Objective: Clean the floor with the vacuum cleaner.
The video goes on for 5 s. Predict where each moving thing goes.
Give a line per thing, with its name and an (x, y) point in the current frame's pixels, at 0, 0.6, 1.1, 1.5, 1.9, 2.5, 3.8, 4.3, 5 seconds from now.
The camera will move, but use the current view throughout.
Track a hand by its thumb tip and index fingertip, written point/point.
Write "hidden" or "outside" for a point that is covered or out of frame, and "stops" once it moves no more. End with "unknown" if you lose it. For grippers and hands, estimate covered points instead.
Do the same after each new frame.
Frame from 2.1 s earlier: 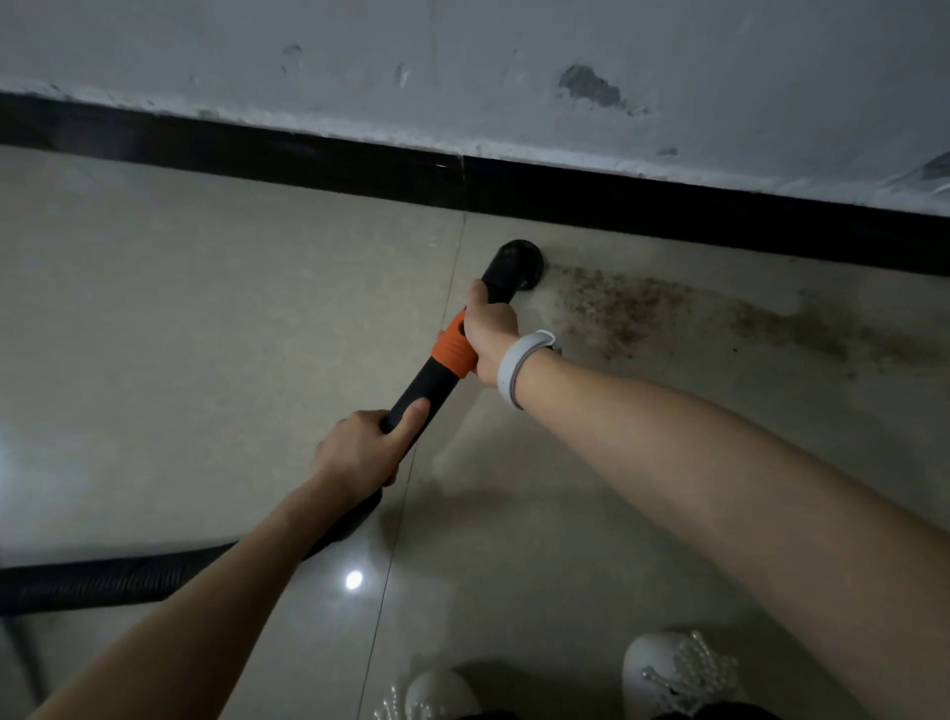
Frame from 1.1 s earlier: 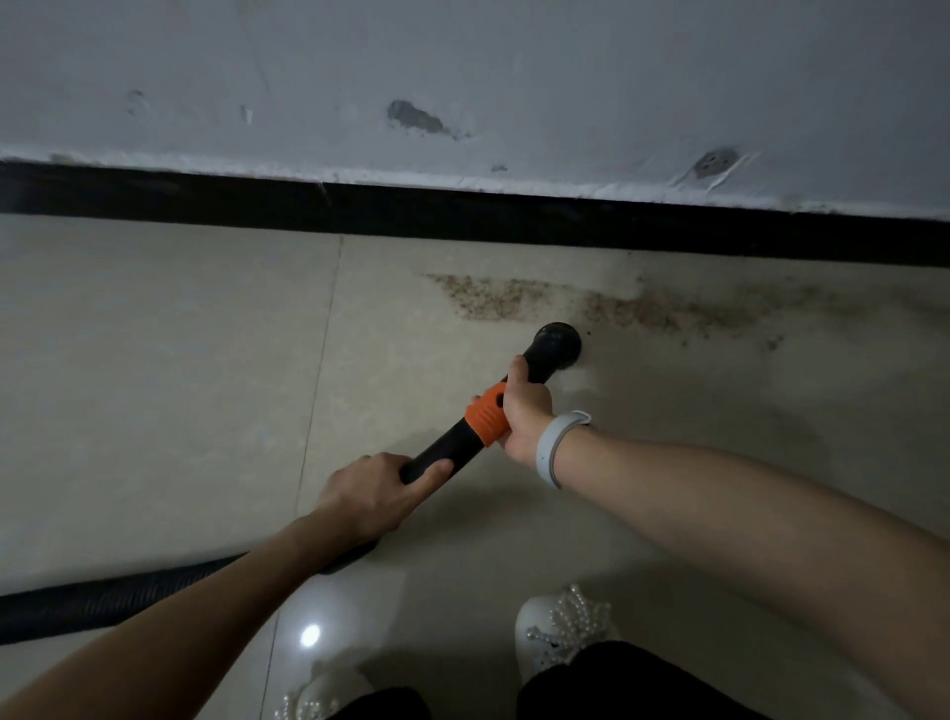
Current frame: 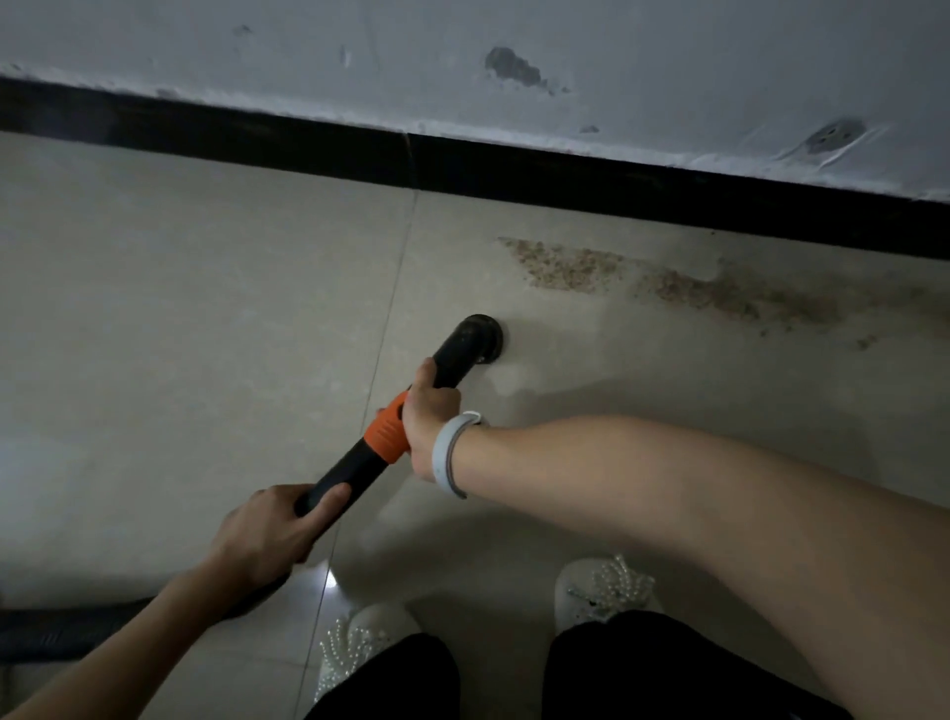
black vacuum hose with orange-collared handle and round nozzle: (387, 434) (604, 457) (412, 422) (394, 387) (469, 354) (574, 348) (415, 298) (451, 306) (563, 311)
left hand: (351, 476)/(319, 527) (554, 478)/(511, 494) (374, 459)/(347, 501) (364, 432)/(340, 485) (440, 391)/(412, 437) (546, 376)/(512, 411) (389, 338)/(378, 402) (422, 343)/(406, 400) (538, 340)/(506, 389)
right hand: (433, 357)/(426, 394) (648, 407)/(614, 431) (454, 352)/(445, 386) (416, 304)/(409, 348) (490, 282)/(478, 327) (608, 288)/(581, 321) (432, 229)/(438, 270) (471, 242)/(470, 285) (592, 252)/(572, 294)

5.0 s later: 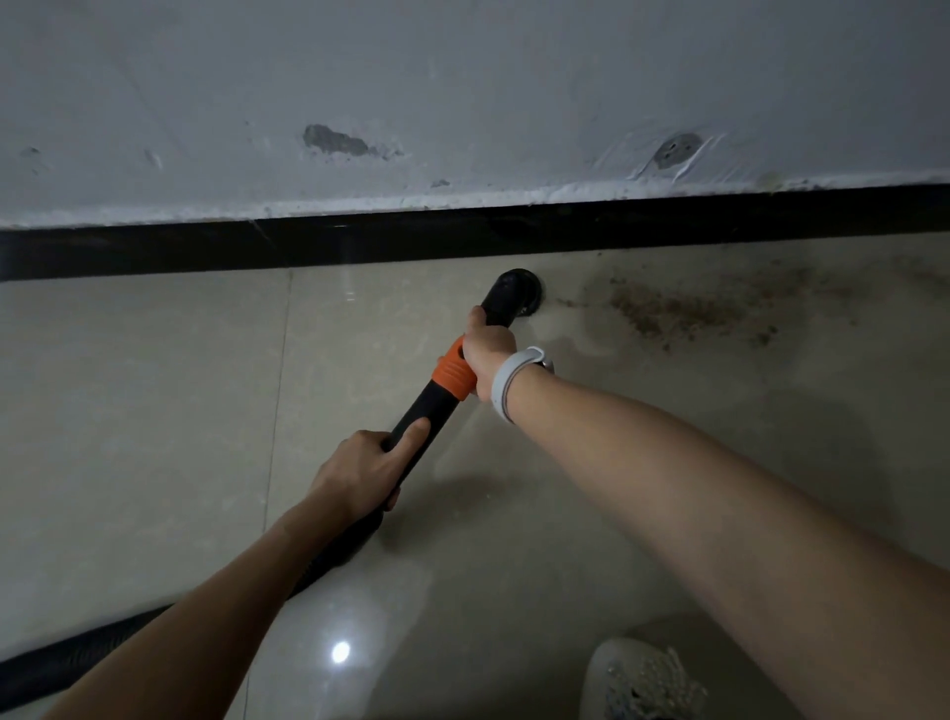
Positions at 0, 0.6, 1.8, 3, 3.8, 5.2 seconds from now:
black vacuum hose with orange-collared handle and round nozzle: (453, 374) (559, 375) (568, 398) (612, 448) (662, 416) (621, 407)
left hand: (425, 417)/(407, 472) (527, 414)/(495, 458) (542, 432)/(512, 479) (604, 487)/(576, 539) (653, 444)/(617, 489) (623, 444)/(611, 496)
right hand: (473, 305)/(465, 350) (580, 316)/(568, 348) (587, 326)/(562, 369) (620, 366)/(593, 410) (674, 351)/(648, 382) (614, 335)/(599, 364)

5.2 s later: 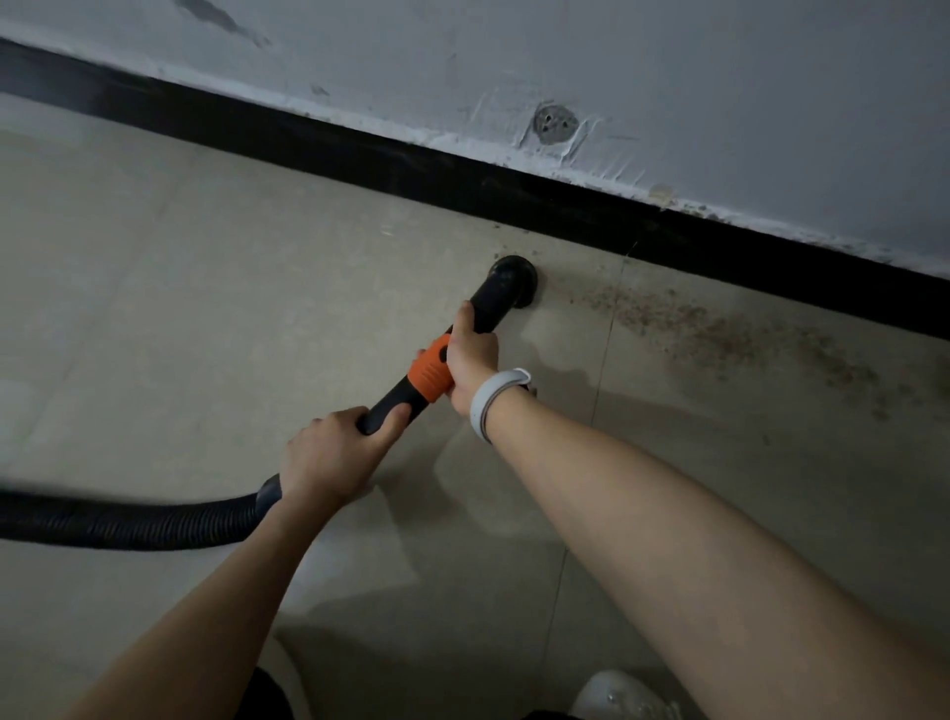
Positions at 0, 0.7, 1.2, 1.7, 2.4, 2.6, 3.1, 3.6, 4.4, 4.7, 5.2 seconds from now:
black vacuum hose with orange-collared handle and round nozzle: (430, 373) (398, 323) (460, 334) (336, 305) (431, 346) (448, 368) (518, 373) (580, 410) (504, 454) (579, 482) (659, 506)
left hand: (399, 401)/(369, 445) (376, 353)/(355, 392) (428, 360)/(386, 383) (310, 336)/(282, 374) (402, 372)/(365, 410) (418, 394)/(381, 429) (487, 396)/(443, 430) (548, 430)/(501, 455) (465, 470)/(424, 494) (537, 495)/(491, 508) (624, 516)/(569, 515)
right hand: (452, 301)/(450, 332) (413, 251)/(408, 281) (492, 275)/(478, 298) (344, 229)/(348, 271) (457, 280)/(443, 309) (479, 303)/(461, 331) (553, 313)/(524, 341) (621, 351)/(587, 376) (558, 391)/(525, 418) (631, 433)/(596, 454) (720, 455)/(665, 474)

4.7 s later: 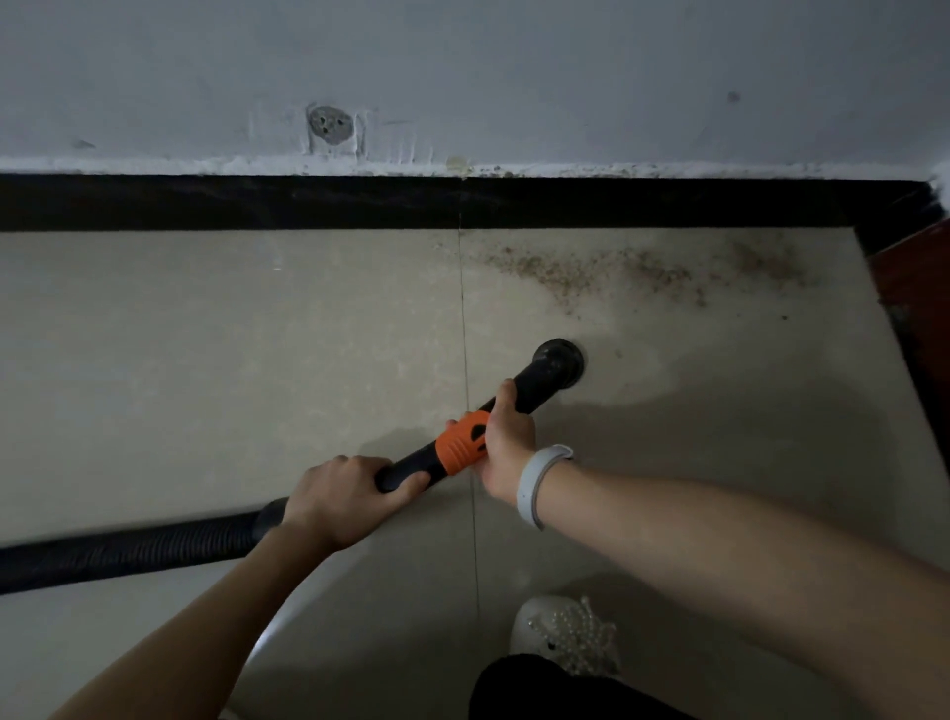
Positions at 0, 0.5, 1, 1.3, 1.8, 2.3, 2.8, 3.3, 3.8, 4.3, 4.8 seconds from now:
black vacuum hose with orange-collared handle and round nozzle: (462, 444) (537, 440) (333, 479) (277, 515) (412, 481) (466, 388) (491, 366) (404, 333) (383, 331) (379, 337) (275, 330)
left hand: (423, 468)/(385, 496) (502, 458)/(460, 477) (273, 490)/(250, 496) (225, 545)/(190, 570) (364, 499)/(327, 511) (432, 411)/(392, 437) (458, 392)/(416, 414) (377, 366)/(344, 400) (359, 367)/(326, 400) (348, 373)/(315, 400) (241, 360)/(221, 399)
right hand: (497, 385)/(475, 415) (576, 379)/(545, 411) (398, 430)/(379, 456) (341, 438)/(327, 472) (464, 423)/(435, 450) (507, 330)/(479, 360) (520, 304)/(497, 337) (425, 268)/(409, 300) (402, 264)/(389, 301) (396, 269)/(385, 303) (307, 256)/(322, 295)

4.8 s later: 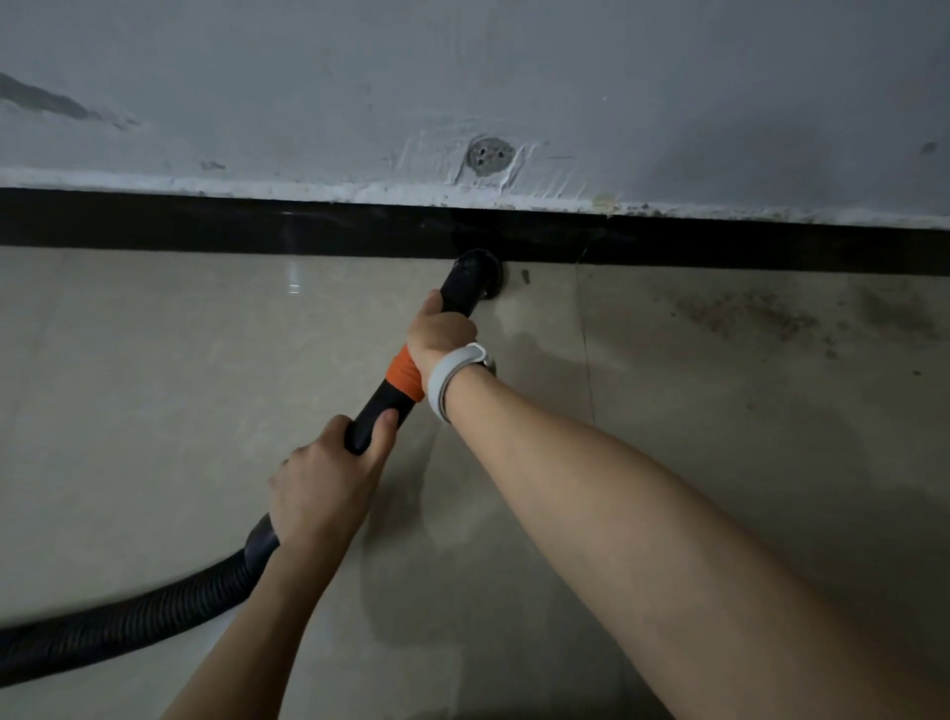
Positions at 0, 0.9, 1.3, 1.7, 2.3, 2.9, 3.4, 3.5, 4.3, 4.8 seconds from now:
black vacuum hose with orange-collared handle and round nozzle: (405, 374) (469, 372) (393, 292) (340, 332) (629, 239) (542, 258) (765, 262) (779, 283) (895, 300) (891, 280)
left hand: (383, 412)/(352, 452) (318, 527)/(270, 518) (178, 563)/(112, 544) (131, 488)/(75, 428) (276, 414)/(235, 383) (291, 386)/(237, 325) (422, 404)/(390, 425) (440, 407)/(405, 452) (460, 505)/(463, 457) (590, 492)/(588, 452)
right hand: (440, 294)/(441, 332) (478, 315)/(475, 336) (290, 304)/(315, 313) (402, 206)/(392, 241) (512, 183)/(517, 211) (612, 180)/(573, 221) (667, 207)/(648, 238) (663, 237)/(646, 252) (715, 336)/(766, 354) (727, 309)/(741, 311)

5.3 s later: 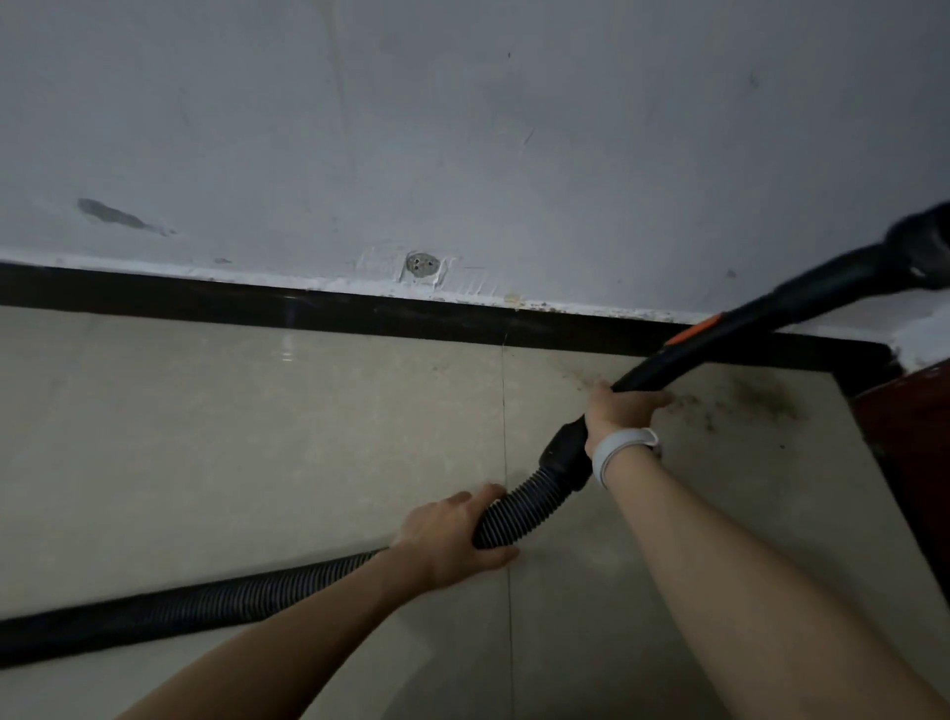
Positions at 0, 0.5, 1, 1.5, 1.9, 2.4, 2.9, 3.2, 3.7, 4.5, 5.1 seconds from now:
black vacuum hose with orange-collared handle and round nozzle: (683, 350) (691, 401) (683, 411) (573, 404) (491, 431) (550, 421) (515, 423) (552, 424) (552, 432) (581, 447) (584, 431)
left hand: (516, 544)/(508, 486) (465, 531)/(479, 516) (457, 585)/(465, 550) (422, 648)/(426, 618) (377, 549)/(370, 480) (372, 566)/(362, 481) (375, 563)/(365, 481) (384, 537)/(373, 476) (399, 503)/(394, 461) (481, 481)/(466, 449) (571, 525)/(539, 530)
right hand: (608, 386)/(654, 394) (637, 409)/(665, 414) (627, 441)/(649, 439) (540, 445)/(562, 437) (483, 477)/(511, 459) (532, 462)/(562, 454) (504, 463)/(532, 454) (536, 451)/(568, 444) (528, 467)/(541, 462) (547, 466)/(571, 474) (569, 421)/(555, 442)

